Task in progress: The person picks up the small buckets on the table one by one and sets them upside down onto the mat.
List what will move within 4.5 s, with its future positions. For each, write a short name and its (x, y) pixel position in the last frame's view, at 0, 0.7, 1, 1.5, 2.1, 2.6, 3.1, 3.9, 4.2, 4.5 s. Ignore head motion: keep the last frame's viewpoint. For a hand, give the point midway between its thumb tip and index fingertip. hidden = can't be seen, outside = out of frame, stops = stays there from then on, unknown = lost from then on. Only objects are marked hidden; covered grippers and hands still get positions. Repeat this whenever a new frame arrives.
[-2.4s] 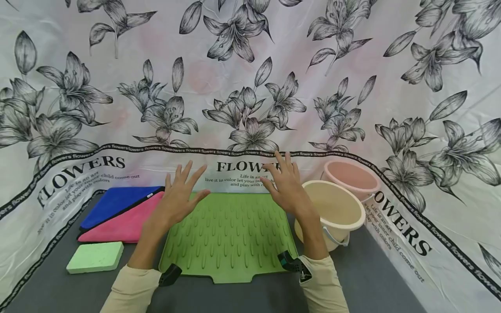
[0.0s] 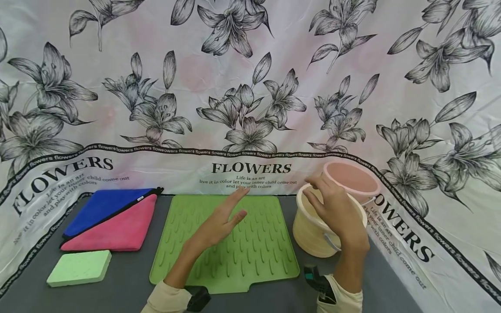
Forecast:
cream plastic bucket: (326, 220) (326, 220) (326, 220) (326, 220) (328, 219) (328, 219) (327, 219) (297, 208) (284, 198) (262, 197)
left hand: (251, 199) (290, 213) (303, 236) (307, 241) (307, 244) unknown
right hand: (308, 186) (307, 208) (310, 217) (314, 223) (317, 225) (319, 228) (318, 219) (304, 180) (300, 178) (295, 175)

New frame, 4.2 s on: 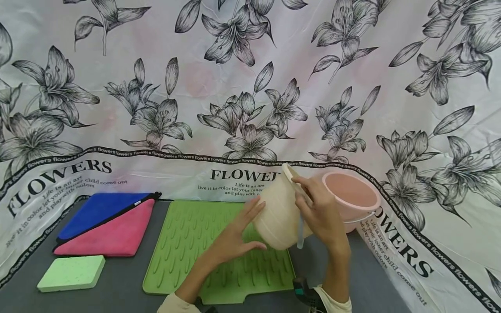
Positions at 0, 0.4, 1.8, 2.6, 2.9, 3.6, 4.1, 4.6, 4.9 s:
cream plastic bucket: (283, 207) (261, 205) (230, 187) (223, 176) (218, 175) (206, 180) (196, 197) (191, 214) (193, 216)
left hand: (269, 224) (237, 213) (216, 200) (196, 191) (201, 189) (189, 187) (186, 196) (183, 213) (184, 217)
right hand: (299, 187) (295, 184) (266, 176) (254, 187) (252, 183) (238, 187) (225, 195) (214, 211) (215, 215)

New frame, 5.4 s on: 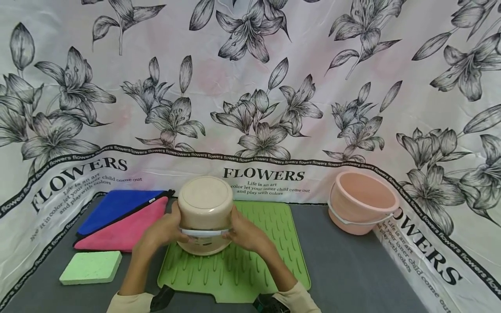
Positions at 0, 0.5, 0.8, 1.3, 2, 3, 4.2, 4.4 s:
left hand: (191, 218) (194, 221) (199, 206) stops
right hand: (229, 215) (226, 220) (226, 219) (229, 218) (245, 215) (328, 186) (382, 209) (374, 215)

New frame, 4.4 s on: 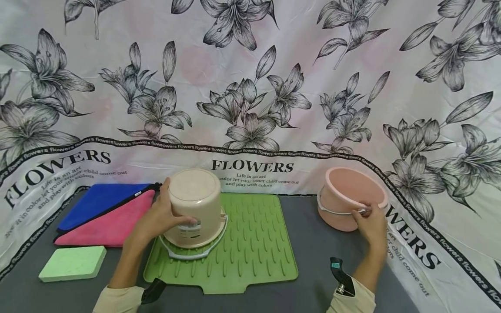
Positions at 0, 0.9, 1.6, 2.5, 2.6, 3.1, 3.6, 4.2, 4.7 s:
pink plastic bucket: (352, 199) (331, 196) (300, 183) (271, 204) (271, 205) (271, 204) (269, 191) (252, 195) (249, 181)
left hand: (186, 197) (186, 197) (214, 193) (232, 204) (232, 209) (236, 217) (239, 217) (219, 194) (216, 184)
right hand: (360, 205) (343, 203) (318, 190) (320, 196) (320, 197) (322, 188) (321, 201) (295, 204) (285, 191)

